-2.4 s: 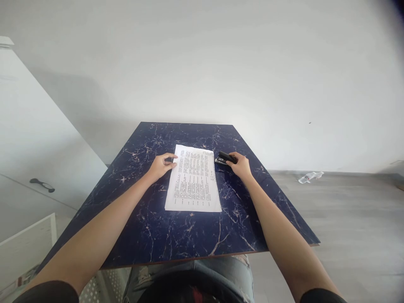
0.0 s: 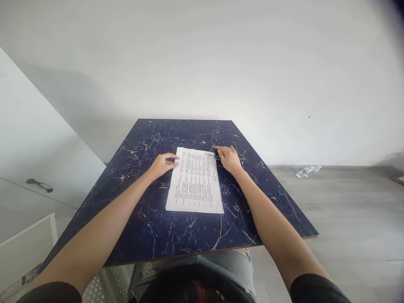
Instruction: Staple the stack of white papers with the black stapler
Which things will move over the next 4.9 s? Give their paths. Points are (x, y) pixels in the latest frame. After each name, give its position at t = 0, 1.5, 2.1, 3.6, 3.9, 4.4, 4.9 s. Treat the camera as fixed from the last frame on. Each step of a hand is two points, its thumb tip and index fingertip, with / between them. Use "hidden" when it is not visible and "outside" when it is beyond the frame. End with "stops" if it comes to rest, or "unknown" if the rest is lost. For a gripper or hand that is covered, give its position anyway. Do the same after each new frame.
stack of white printed papers: (195, 181) (195, 181) (194, 181) (218, 190) stops
black stapler: (218, 155) (215, 157) (223, 152) (199, 166) (194, 169) (197, 172) (198, 173)
left hand: (179, 164)/(179, 159) (178, 164)/(179, 159) (179, 164)/(179, 160) (188, 177)/(190, 176) (190, 176)/(190, 168) (190, 174)/(186, 173) (190, 175)/(185, 173)
right hand: (220, 150)/(213, 148) (215, 155)/(210, 154) (227, 153)/(223, 145) (200, 167)/(196, 157) (196, 170)/(191, 162) (205, 170)/(200, 166) (209, 174)/(201, 170)

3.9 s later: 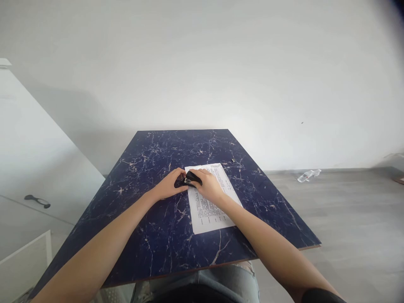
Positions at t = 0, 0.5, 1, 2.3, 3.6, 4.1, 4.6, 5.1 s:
stack of white printed papers: (212, 200) (212, 200) (212, 200) (212, 200) (212, 200) (212, 200) (224, 204) (245, 209)
black stapler: (191, 179) (195, 182) (196, 183) (198, 183) (198, 183) (198, 183) (208, 187) (228, 190)
right hand: (193, 180)/(188, 173) (202, 180)/(197, 175) (206, 184)/(198, 180) (207, 190)/(199, 184) (206, 190)/(199, 184) (207, 191)/(199, 184) (220, 195)/(215, 191) (239, 197)/(234, 193)

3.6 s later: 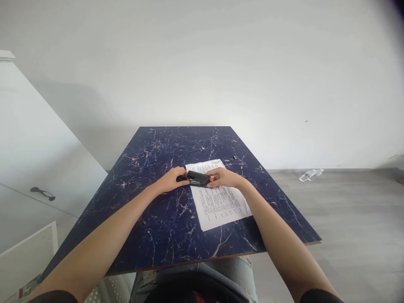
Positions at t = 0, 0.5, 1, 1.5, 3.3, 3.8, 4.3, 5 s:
stack of white printed papers: (217, 195) (217, 195) (226, 199) (247, 205) (151, 201) stops
black stapler: (199, 179) (200, 179) (210, 183) (230, 187) (138, 184) stops
left hand: (190, 182)/(187, 180) (190, 182)/(187, 180) (190, 184)/(191, 180) (190, 184)/(190, 181) (120, 157)/(115, 165) (123, 158)/(118, 166) (119, 157)/(116, 165) (120, 157)/(120, 165)
right hand: (208, 186)/(201, 179) (209, 186)/(201, 179) (222, 190)/(217, 186) (241, 194)/(236, 190) (233, 157)/(238, 155) (228, 156)/(228, 152) (190, 153)/(191, 150) (155, 157)/(151, 158)

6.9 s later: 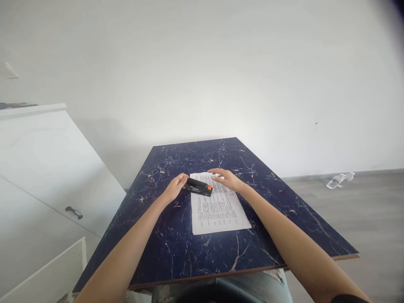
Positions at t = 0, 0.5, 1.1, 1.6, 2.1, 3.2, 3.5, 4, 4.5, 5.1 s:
left hand: (187, 177)/(190, 180) (196, 200)/(195, 183) (196, 199)/(195, 185) (195, 196)/(194, 189) (180, 177)/(187, 178) (200, 192)/(198, 200) (188, 184)/(187, 187) (164, 179)/(166, 173) (166, 180)/(170, 179) (180, 177)/(183, 175)
right hand: (211, 180)/(206, 174) (210, 191)/(206, 186) (211, 180)/(208, 182) (207, 192)/(208, 186) (205, 188)/(197, 188) (200, 195)/(194, 191) (214, 175)/(211, 174) (241, 169)/(243, 164) (241, 167)/(240, 164) (248, 166)/(245, 163)

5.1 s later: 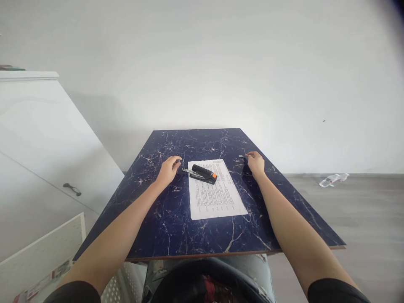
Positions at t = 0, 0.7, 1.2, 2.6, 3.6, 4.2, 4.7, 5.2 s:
black stapler: (203, 174) (203, 174) (202, 174) (202, 174) (202, 174) (202, 175) (201, 174) (208, 167)
left hand: (180, 162)/(183, 160) (184, 163)/(186, 165) (184, 163)/(186, 160) (187, 170)/(189, 169) (186, 173)/(187, 167) (192, 176)/(191, 173) (192, 174)/(195, 169) (194, 178)/(191, 164)
right hand: (250, 157)/(246, 154) (244, 158)/(241, 155) (210, 166)/(207, 162) (208, 168)/(204, 166) (207, 171)/(204, 167) (206, 181)/(200, 172) (205, 182)/(200, 172) (210, 171)/(209, 165)

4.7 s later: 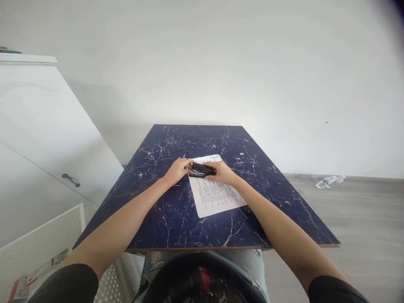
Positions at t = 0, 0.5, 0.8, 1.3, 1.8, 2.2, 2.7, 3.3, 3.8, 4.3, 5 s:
stack of white printed papers: (215, 189) (215, 187) (211, 183) (205, 182) stops
black stapler: (202, 170) (209, 163) (233, 154) (232, 158) (232, 158) (231, 158) (232, 158) (230, 158) (227, 159) stops
left hand: (192, 170)/(195, 164) (194, 173)/(191, 160) stops
right hand: (206, 177)/(201, 168) (211, 167)/(210, 161) (236, 157)/(235, 150) (234, 161)/(232, 154) (233, 161)/(231, 154) (233, 161)/(231, 155) (234, 161)/(231, 156) (228, 157)/(225, 153) (229, 155)/(224, 153) (228, 155)/(223, 154) (226, 158)/(222, 157)

